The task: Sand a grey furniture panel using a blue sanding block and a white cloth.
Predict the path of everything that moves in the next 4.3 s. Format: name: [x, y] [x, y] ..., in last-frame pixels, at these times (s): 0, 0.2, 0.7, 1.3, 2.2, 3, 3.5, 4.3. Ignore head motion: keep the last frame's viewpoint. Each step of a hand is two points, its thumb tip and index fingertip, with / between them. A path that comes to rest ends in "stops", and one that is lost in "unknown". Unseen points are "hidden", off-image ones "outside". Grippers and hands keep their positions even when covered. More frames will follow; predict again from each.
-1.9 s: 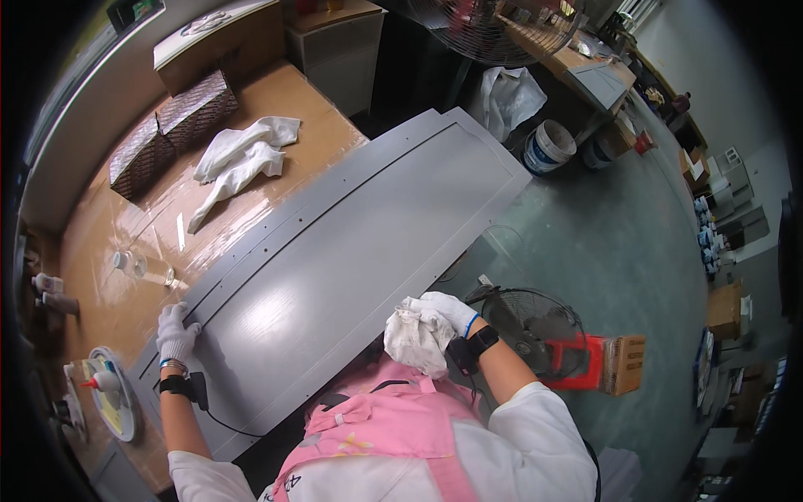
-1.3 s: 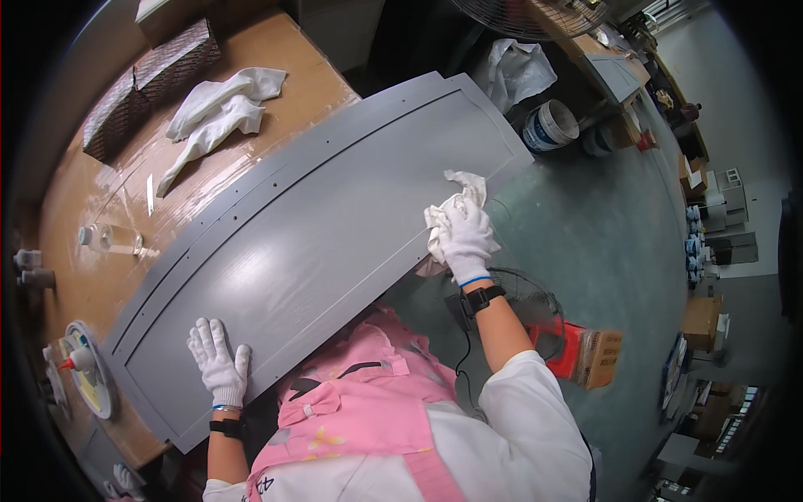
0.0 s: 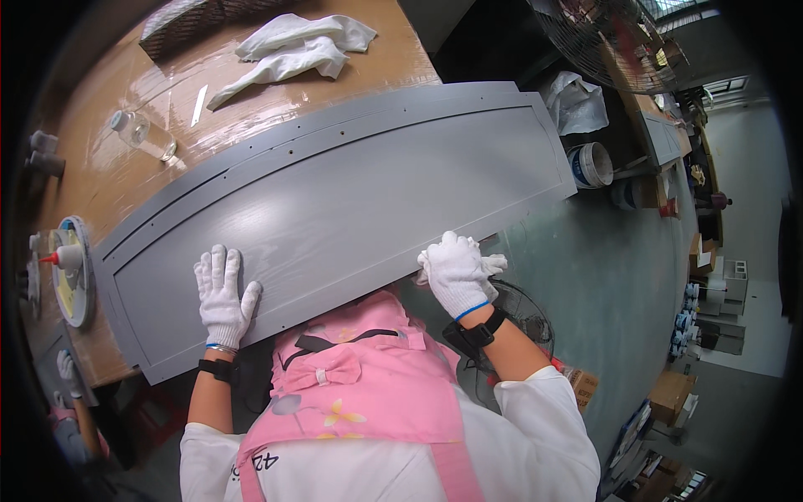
stained white cloth: [462, 264] [443, 264] [442, 195] [462, 148] [320, 191] [210, 329] [151, 367] [231, 283]
left hand: [251, 286]/[232, 253] [251, 286]/[231, 254] [244, 291]/[227, 257] [241, 300]/[224, 267] [226, 310]/[200, 290] [165, 370]/[164, 358] [170, 368]/[166, 354] [167, 370]/[163, 360]
right hand: [427, 262]/[438, 260] [445, 236]/[457, 234] [397, 221]/[402, 180] [417, 165]/[422, 125] [318, 135]/[316, 111] [230, 323]/[196, 315] [168, 360]/[142, 356] [206, 125]/[219, 121]

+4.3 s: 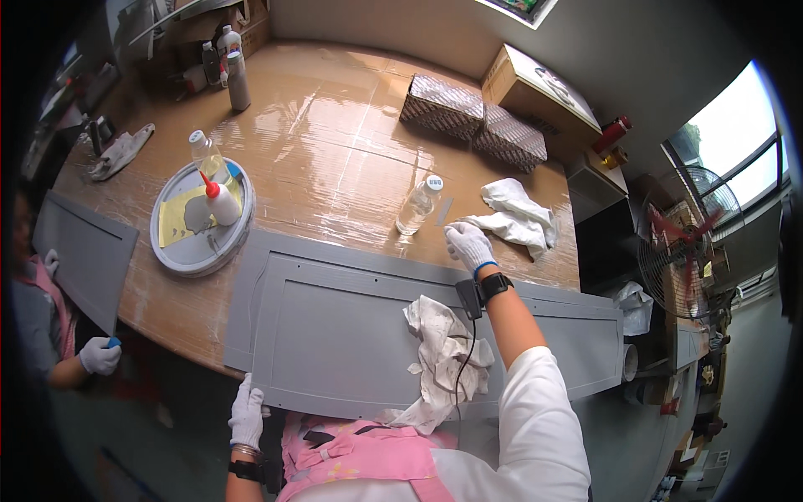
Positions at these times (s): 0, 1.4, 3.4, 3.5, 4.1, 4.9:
thin metal scraper blade: [444, 212] hidden [391, 335] [390, 333] [347, 315] [279, 272]
left hand: [258, 388]/[250, 373] [244, 392]/[237, 380] [119, 429]/[123, 416] [115, 433]/[119, 421] [145, 459]/[150, 448] [266, 405]/[271, 398]
right hand: [446, 233]/[448, 233] [430, 204]/[435, 201] [410, 338]/[400, 333] [409, 337]/[399, 332] [361, 312]/[359, 310] [300, 292]/[284, 277]

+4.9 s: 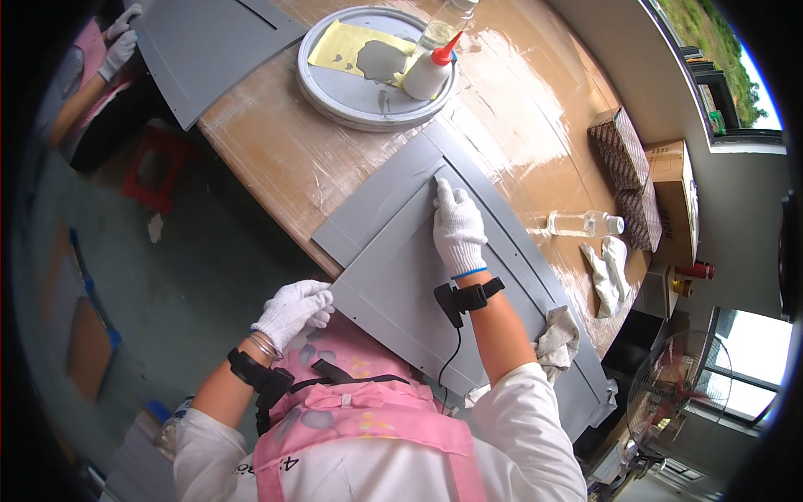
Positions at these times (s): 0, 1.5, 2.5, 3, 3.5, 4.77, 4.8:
thin metal scraper blade: [438, 181] [415, 199] [416, 196] [426, 189] [429, 185] [398, 221] [389, 229]
right hand: [439, 211]/[435, 187] [425, 228]/[417, 199] [433, 223]/[424, 190] [438, 212]/[434, 186] [441, 210]/[436, 181] [406, 254]/[398, 219] [407, 253]/[398, 218]

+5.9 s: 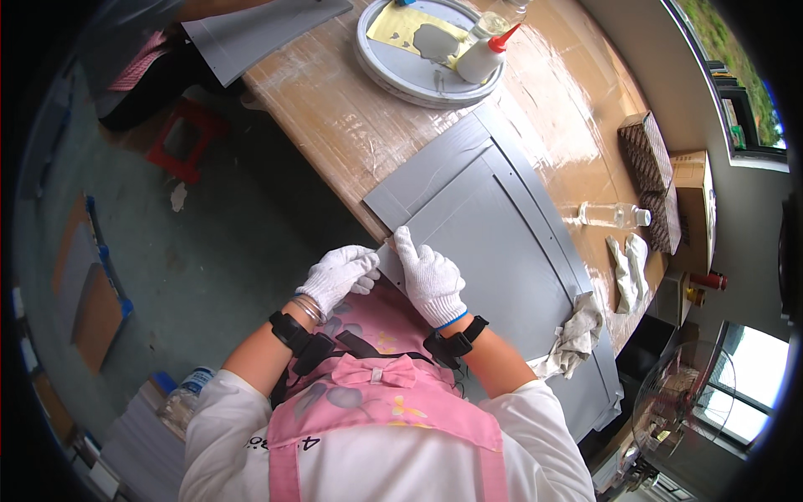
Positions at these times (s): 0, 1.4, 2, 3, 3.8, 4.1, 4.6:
thin metal scraper blade: [393, 241] [410, 233] [396, 242] [394, 248] [387, 251] [377, 256] [388, 252]
right hand: [415, 266]/[406, 230] [421, 258]/[418, 224] [402, 264]/[407, 235] [396, 268]/[405, 239] [389, 270]/[397, 240] [386, 276]/[389, 245] [389, 270]/[398, 243]

